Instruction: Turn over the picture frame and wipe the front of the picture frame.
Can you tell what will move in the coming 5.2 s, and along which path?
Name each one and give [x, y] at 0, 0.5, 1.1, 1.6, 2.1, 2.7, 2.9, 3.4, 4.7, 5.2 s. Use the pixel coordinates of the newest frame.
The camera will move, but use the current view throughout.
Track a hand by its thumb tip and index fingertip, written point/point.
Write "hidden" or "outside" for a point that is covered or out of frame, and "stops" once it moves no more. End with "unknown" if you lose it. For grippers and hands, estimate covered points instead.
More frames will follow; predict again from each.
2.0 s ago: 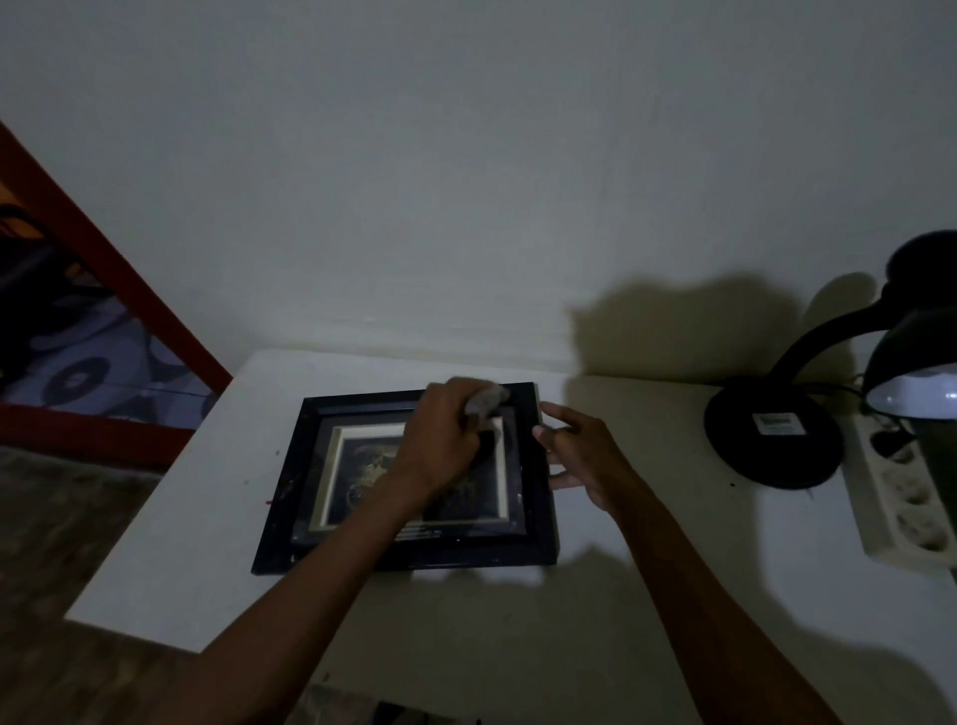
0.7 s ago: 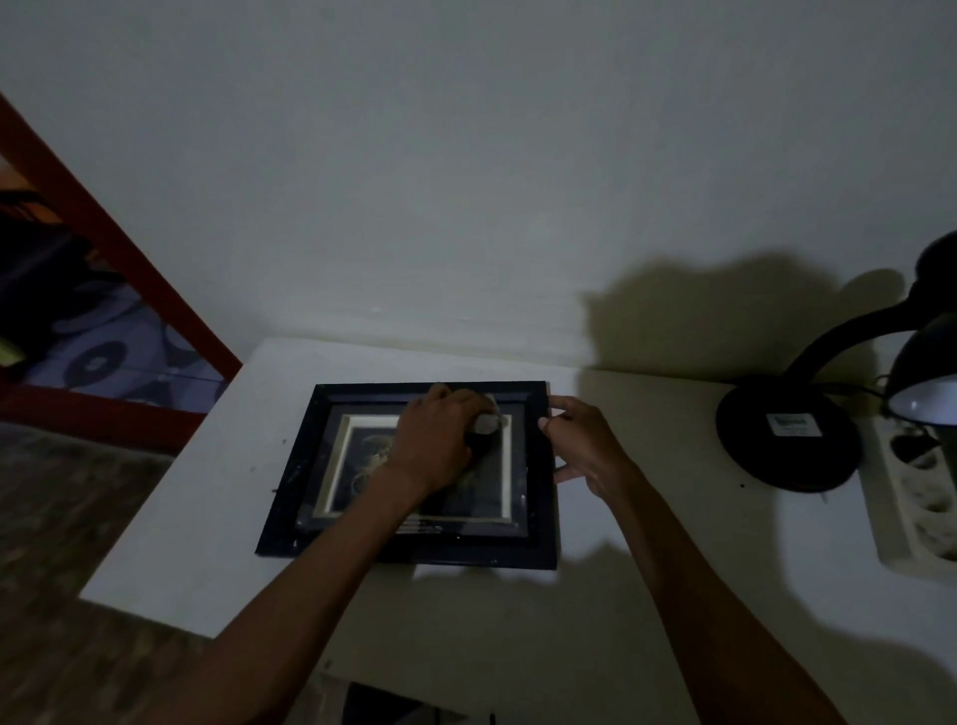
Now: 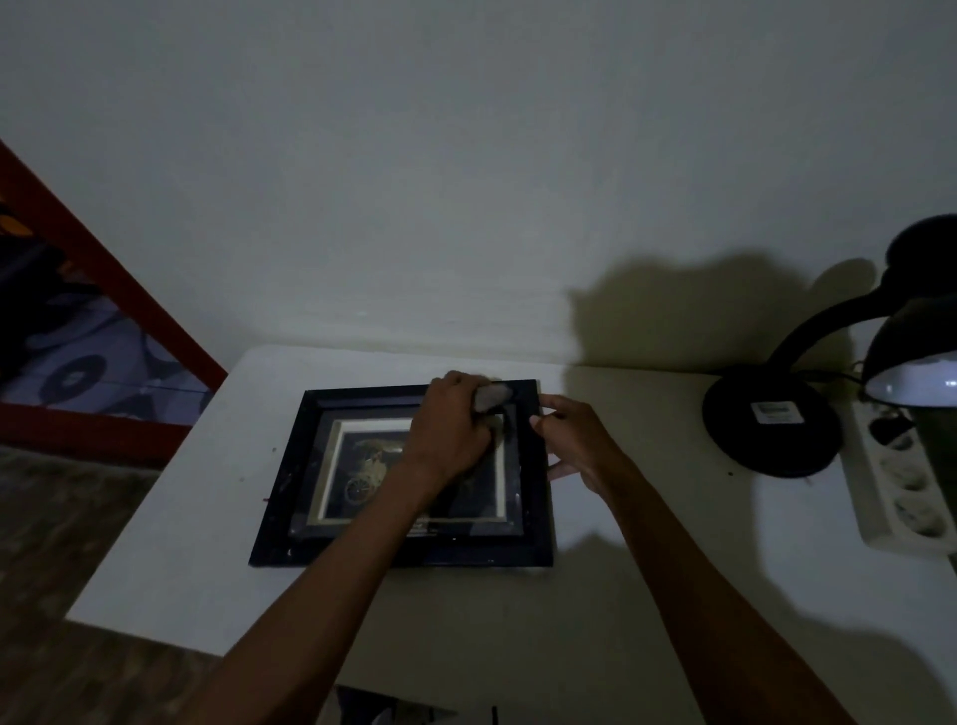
grey wiping cloth: [490, 399] [521, 399] [534, 395] [523, 440] [509, 400] [507, 412] [512, 415] [491, 437] [501, 438] [485, 415]
left hand: [481, 421]/[493, 386] [491, 424]/[520, 394] [505, 416]/[536, 381] [478, 460]/[523, 424] [492, 424]/[515, 395] [508, 432]/[521, 403] [506, 434]/[525, 405] [489, 450]/[503, 446] [508, 444]/[513, 450] [491, 426]/[501, 420]
right hand: [533, 418]/[519, 401] [544, 429]/[527, 401] [545, 433]/[538, 407] [552, 424]/[544, 405] [534, 453]/[536, 413] [532, 454]/[533, 411] [532, 452]/[535, 412] [530, 451]/[529, 415] [533, 453]/[531, 413] [530, 452]/[534, 424]

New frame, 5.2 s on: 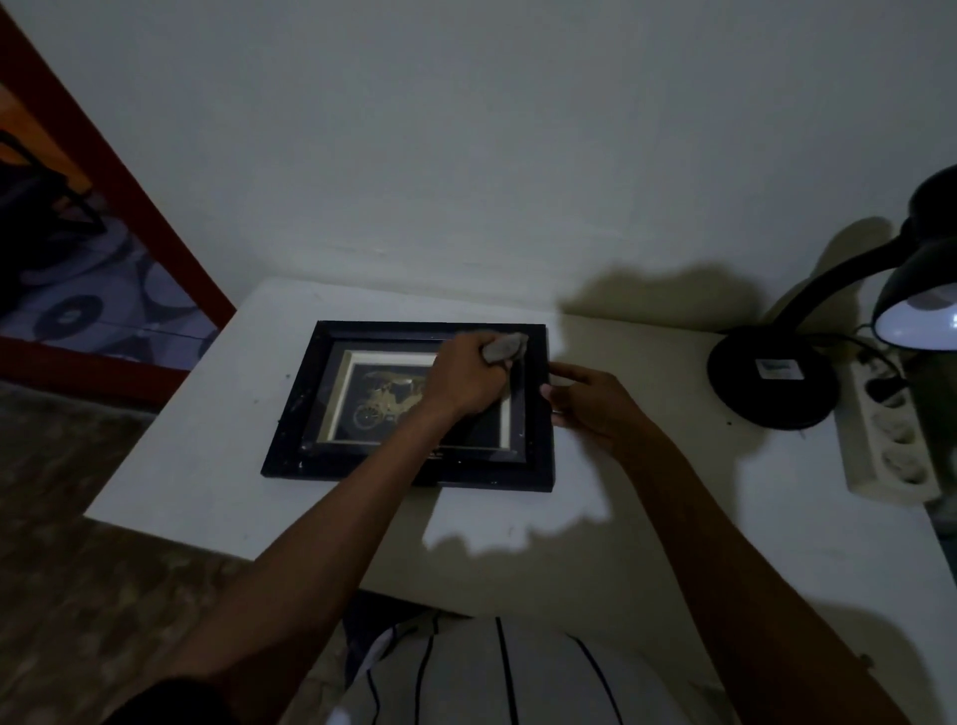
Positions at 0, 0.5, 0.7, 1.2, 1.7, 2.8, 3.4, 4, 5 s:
grey wiping cloth: [501, 350] [519, 343] [517, 365] [490, 348] [507, 352] [500, 431] [504, 437] [508, 445] [519, 372]
left hand: [505, 361]/[515, 356] [510, 350]/[513, 358] [516, 369]/[515, 376] [495, 330]/[495, 349] [505, 337]/[509, 359] [494, 422]/[498, 442] [494, 425]/[493, 440] [507, 441]/[519, 454] [506, 389]/[530, 376]

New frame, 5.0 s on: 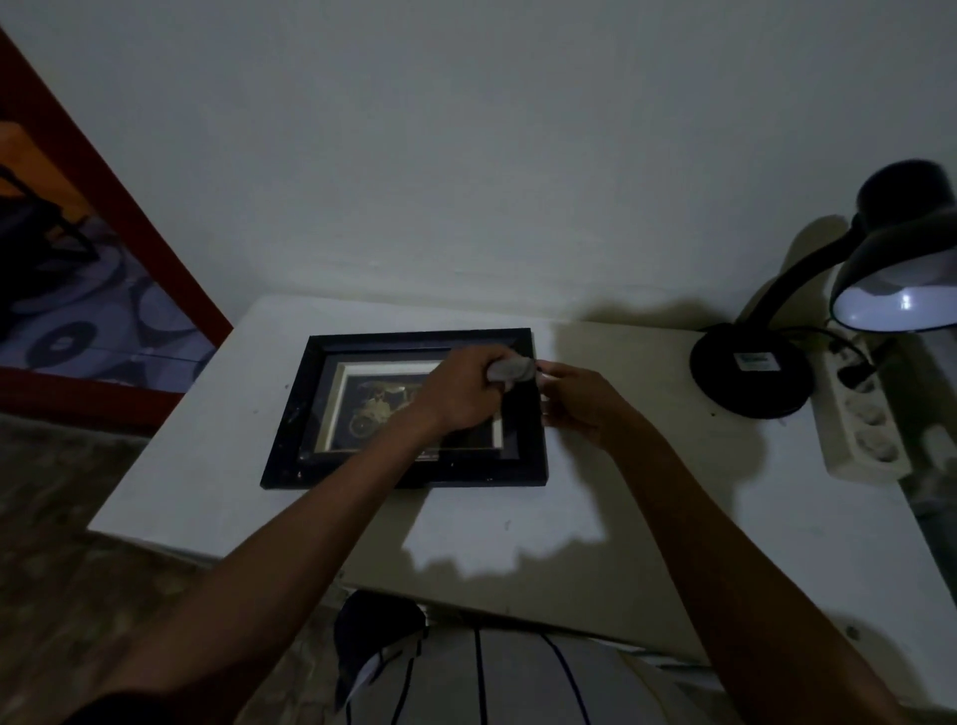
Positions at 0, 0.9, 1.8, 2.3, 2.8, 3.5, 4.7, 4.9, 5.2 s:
grey wiping cloth: [510, 371] [523, 397] [514, 435] [491, 509] [533, 400] [571, 421] [529, 490] [536, 462] [536, 482]
left hand: [498, 387]/[521, 374] [495, 409]/[538, 384] [465, 448]/[520, 422] [457, 499]/[510, 489] [556, 426]/[535, 369] [556, 444]/[529, 373] [476, 527]/[484, 496] [472, 528]/[481, 492] [466, 530]/[478, 492]
right hand: [536, 388]/[526, 370] [525, 363]/[529, 371] [520, 383]/[532, 383] [521, 382]/[530, 380] [536, 374]/[531, 365] [543, 397]/[567, 373] [510, 494]/[501, 483] [518, 463]/[513, 455] [515, 489]/[508, 470]

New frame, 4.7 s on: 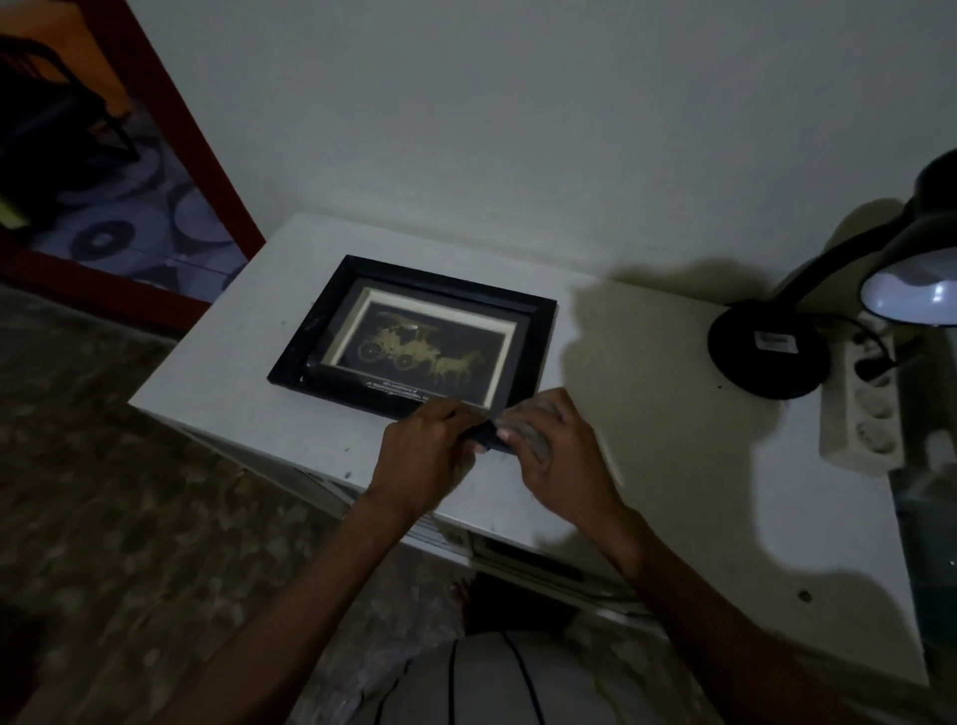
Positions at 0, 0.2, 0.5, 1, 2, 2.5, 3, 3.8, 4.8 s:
black picture frame with gold carriage picture: [425, 345] [426, 346] [428, 348] [429, 347] [429, 350] [421, 344] [408, 340] [400, 335] [459, 343]
grey wiping cloth: [528, 429] [538, 406] [536, 423] [537, 412] [542, 397] [509, 431] [508, 420] [529, 408] [567, 416]
left hand: [474, 456]/[485, 429] [471, 456]/[483, 425] [465, 457]/[481, 424] [462, 458]/[479, 427] [469, 461]/[482, 427] [468, 457]/[475, 427] [377, 417]/[393, 399] [414, 421]/[429, 393] [462, 432]/[477, 408]
right hand: [510, 429]/[504, 419] [522, 404]/[518, 396] [516, 426]/[512, 409] [517, 415]/[512, 406] [522, 392]/[523, 386] [491, 433]/[487, 422] [491, 432]/[497, 430] [517, 403]/[531, 393] [557, 410]/[567, 412]

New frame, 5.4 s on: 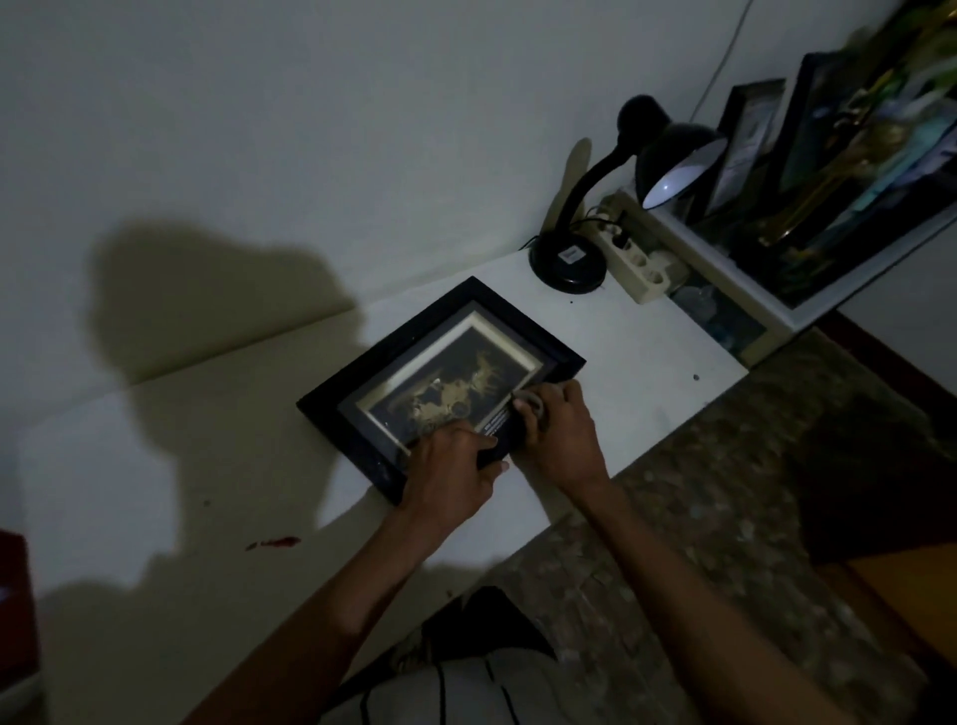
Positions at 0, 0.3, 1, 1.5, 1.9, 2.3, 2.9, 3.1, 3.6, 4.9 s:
grey wiping cloth: [532, 404] [564, 360] [561, 390] [577, 415] [576, 397] [549, 429] [500, 441] [542, 392] [528, 387] [478, 378]
left hand: [506, 462]/[492, 436] [509, 460]/[490, 434] [507, 461]/[491, 436] [507, 464]/[492, 436] [507, 464]/[491, 436] [498, 481]/[490, 441] [449, 544]/[454, 487] [443, 557]/[456, 486] [441, 550]/[454, 488] [505, 363]/[501, 336]
right hand: [522, 402]/[523, 398] [556, 356]/[561, 354] [552, 384]/[555, 377] [574, 385]/[572, 389] [569, 382]/[568, 389] [533, 418]/[534, 416] [487, 434]/[492, 435] [531, 390]/[539, 391] [522, 394]/[529, 401] [524, 416]/[554, 402]

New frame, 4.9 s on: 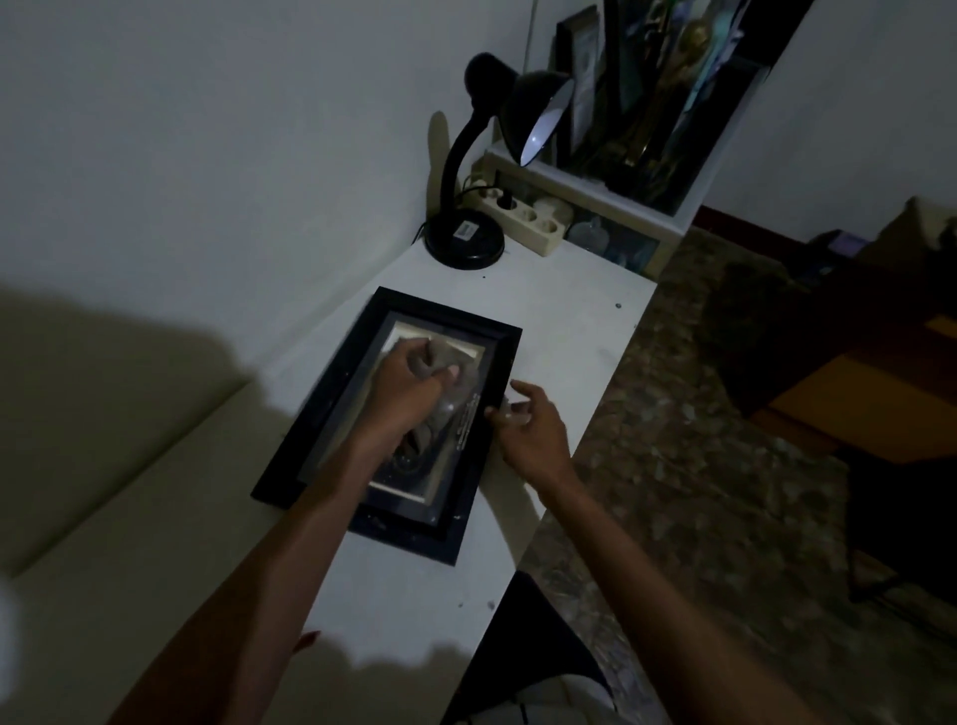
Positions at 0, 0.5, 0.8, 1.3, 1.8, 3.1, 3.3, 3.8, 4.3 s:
grey wiping cloth: [432, 389] [472, 327] [483, 334] [493, 314] [487, 367] [456, 470] [452, 431] [452, 490] [453, 487]
left hand: [454, 364]/[438, 339] [479, 337]/[474, 311] [496, 348]/[488, 330] [496, 324]/[495, 315] [488, 368]/[486, 368] [455, 482]/[461, 466] [460, 441]/[465, 421] [447, 498]/[455, 482] [459, 501]/[461, 483]
right hand: [490, 407]/[512, 381] [486, 410]/[506, 377] [487, 412]/[508, 380] [484, 409]/[509, 377] [490, 409]/[510, 379] [499, 415]/[512, 379] [492, 425]/[513, 391] [489, 430]/[505, 391] [488, 428]/[500, 404]

